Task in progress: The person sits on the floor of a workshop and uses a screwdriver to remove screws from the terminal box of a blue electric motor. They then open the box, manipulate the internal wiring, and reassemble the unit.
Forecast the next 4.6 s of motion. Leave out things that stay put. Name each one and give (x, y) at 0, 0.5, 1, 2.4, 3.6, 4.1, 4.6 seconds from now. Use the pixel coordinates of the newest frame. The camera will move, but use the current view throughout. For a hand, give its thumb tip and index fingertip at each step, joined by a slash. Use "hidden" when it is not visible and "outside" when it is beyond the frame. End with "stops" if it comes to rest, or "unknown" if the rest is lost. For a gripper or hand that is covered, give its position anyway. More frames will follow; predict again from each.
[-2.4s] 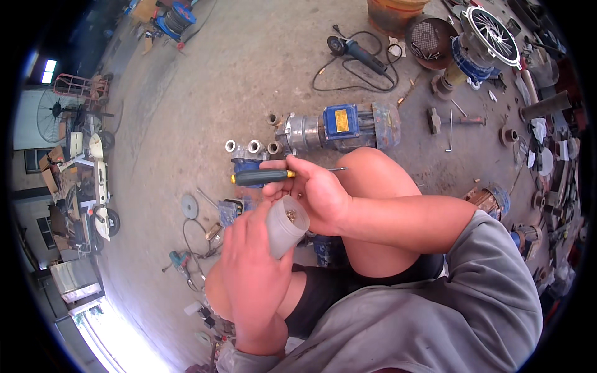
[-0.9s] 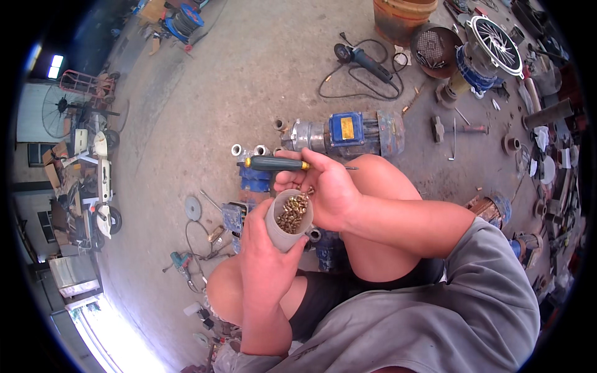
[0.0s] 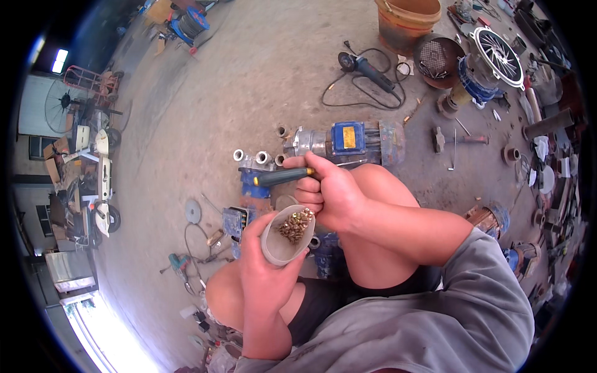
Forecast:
green and yellow screwdriver: (298, 173) (307, 192) (317, 201) (367, 100) (298, 200) (325, 199) (137, 230)
translucent plastic cup of screws: (287, 235) (274, 230) (284, 223) (274, 323) hidden hidden hidden
left hand: (301, 250)/(270, 218) (291, 244)/(256, 217) (290, 235)/(261, 212) (276, 318)/(270, 322) (232, 249)/(211, 227) (314, 225)/(305, 202) (151, 228)/(160, 236)
right hand: (308, 156)/(286, 166) (283, 199)/(291, 206) (298, 208)/(303, 196) (380, 89)/(367, 92) (294, 178)/(302, 186) (337, 140)/(337, 158) (328, 139)/(327, 144)

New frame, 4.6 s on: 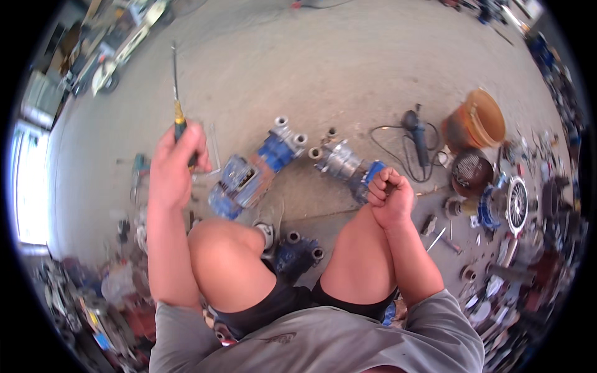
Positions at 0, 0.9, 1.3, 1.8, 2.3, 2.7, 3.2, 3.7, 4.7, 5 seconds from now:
green and yellow screwdriver: (179, 119) (216, 181) (218, 180) (217, 181) (213, 186) (209, 208) (213, 181) (217, 180) (216, 198) (215, 214)
worn blue terminal box cover: (236, 173) (240, 173) (243, 174) (243, 174) (240, 177) (243, 188) (239, 175) (242, 175) (244, 179) (239, 184)
left hand: (201, 130)/(199, 144) (225, 176)/(226, 177) (227, 175)/(227, 173) (227, 176)/(228, 175) (223, 182)/(223, 179) (225, 202)/(221, 195) (223, 176)/(223, 174) (225, 176)/(226, 174) (226, 192)/(224, 188) (225, 200)/(224, 198)
right hand: (390, 175)/(387, 178) (254, 164)/(260, 163) (259, 168)/(262, 168) (260, 171)/(261, 168) (260, 175)/(259, 172) (264, 179)/(264, 176) (253, 166)/(259, 169) (255, 167)/(261, 166) (259, 176)/(256, 161) (259, 178)/(255, 168)

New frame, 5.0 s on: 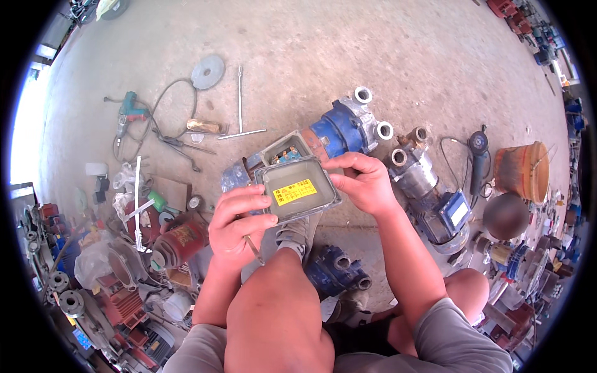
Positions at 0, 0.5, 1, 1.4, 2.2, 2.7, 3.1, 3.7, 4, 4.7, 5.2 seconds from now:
green and yellow screwdriver: (250, 244) (210, 281) (199, 265) (252, 169) (245, 159) (233, 162) (242, 175) (256, 180) (257, 180) (377, 203) (389, 197)
worn blue terminal box cover: (298, 190) (282, 221) (281, 230) (296, 169) (291, 160) (290, 159) (290, 159) (292, 160) (292, 159) (297, 161) (297, 161)
left hand: (269, 216)/(272, 220) (248, 252)/(244, 251) (231, 242)/(228, 242) (266, 168)/(267, 165) (264, 157)/(258, 153) (247, 153)/(253, 155) (258, 169)/(261, 168) (277, 176)/(277, 179) (275, 175)/(276, 178) (393, 179)/(416, 196) (393, 166)/(417, 176)
right hand: (328, 181)/(325, 165) (326, 218)/(321, 202) (331, 223)/(330, 204) (322, 165)/(322, 175) (315, 153)/(323, 159) (341, 149)/(338, 154) (406, 172)/(401, 182) (320, 170)/(327, 171) (321, 172)/(326, 174) (426, 201)/(414, 191) (408, 224)/(396, 201)

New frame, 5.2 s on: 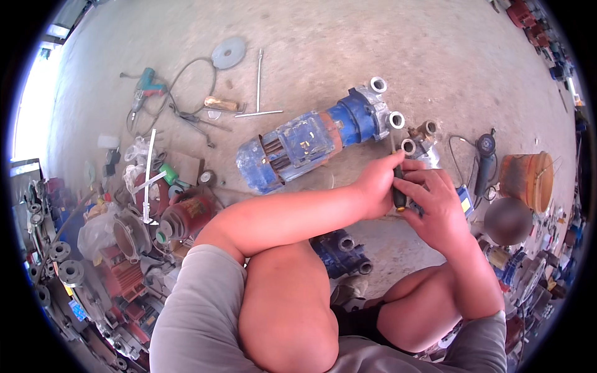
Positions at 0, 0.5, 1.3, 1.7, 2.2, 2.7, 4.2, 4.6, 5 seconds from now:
green and yellow screwdriver: (397, 179) (486, 149) (470, 163) (467, 161) (403, 125) (368, 132) (341, 126) (341, 127) (342, 134)
small brass screw: hidden (382, 167) (390, 156) (389, 158) (332, 135) hidden hidden hidden hidden
left hand: (402, 152)/(424, 164) (391, 169)/(402, 160) (385, 155)/(391, 150) (382, 155)/(386, 152) (328, 142)/(333, 134) (329, 149)/(332, 142) (340, 143)/(333, 137) (331, 144)/(328, 139) (331, 146)/(326, 138)
right hand: (413, 206)/(403, 182) (519, 157)/(507, 141) (504, 164)/(488, 152) (498, 161)/(485, 148) (430, 118)/(418, 111) (367, 142)/(368, 129) (343, 133)/(348, 120) (335, 140)/(360, 125) (339, 151)/(343, 128)

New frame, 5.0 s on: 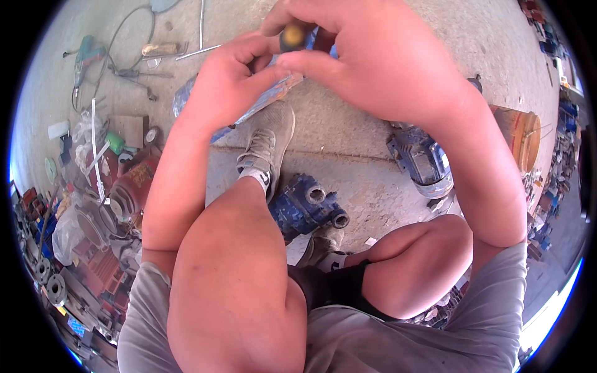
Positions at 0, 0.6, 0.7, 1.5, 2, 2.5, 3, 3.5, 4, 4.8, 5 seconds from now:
green and yellow screwdriver: (293, 38) (295, 35) (291, 35) (304, 55) (268, 14) (251, 23) (244, 6) (215, 20) (202, 29) (184, 34) (190, 50)
small brass screw: hidden hidden hidden hidden (211, 73) (209, 71) (221, 59) (224, 61) (225, 64) (225, 61) (229, 58)
left hand: (284, 72)/(278, 61) (287, 65)/(286, 48) (281, 67)/(285, 50) (189, 60)/(195, 54) (210, 75)/(213, 66) (205, 75)/(210, 66) (216, 67)/(219, 56) (220, 67)/(220, 54) (222, 68)/(225, 62) (227, 66)/(227, 66) (227, 66)/(228, 65)
right hand: (288, 65)/(295, 31) (289, 52)/(321, 31) (292, 58)/(315, 33) (284, 70)/(282, 43) (273, 20)/outside (257, 28)/(260, 2) (240, 17)/outside (218, 38)/(210, 23) (202, 48)/(205, 20) (191, 35)/(198, 14) (204, 26)/(210, 4)

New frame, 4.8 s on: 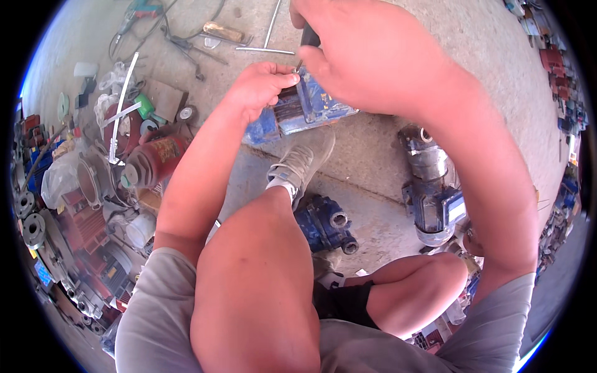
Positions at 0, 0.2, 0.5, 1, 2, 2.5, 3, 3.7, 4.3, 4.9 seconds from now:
green and yellow screwdriver: (309, 41) (306, 59) (302, 59) (297, 39) (299, 48) (300, 52) (296, 40) (363, 91) (370, 97) (360, 108)
left hand: (298, 77)/(295, 77) (298, 77)/(296, 76) (299, 76)/(298, 75) (299, 78)/(298, 77) (298, 78)/(297, 76) (299, 77)/(298, 75) (265, 79)/(271, 70) (261, 78)/(275, 81) (268, 82)/(282, 87) (272, 83)/(281, 91)
right hand: (317, 47)/(328, 29) (333, 46)/(340, 25) (326, 46)/(328, 24) (322, 43)/(326, 28) (341, 43)/(343, 35) (320, 55)/(322, 41) (306, 55)/(323, 40) (396, 85)/(391, 84) (398, 100)/(398, 92) (386, 112)/(387, 104)

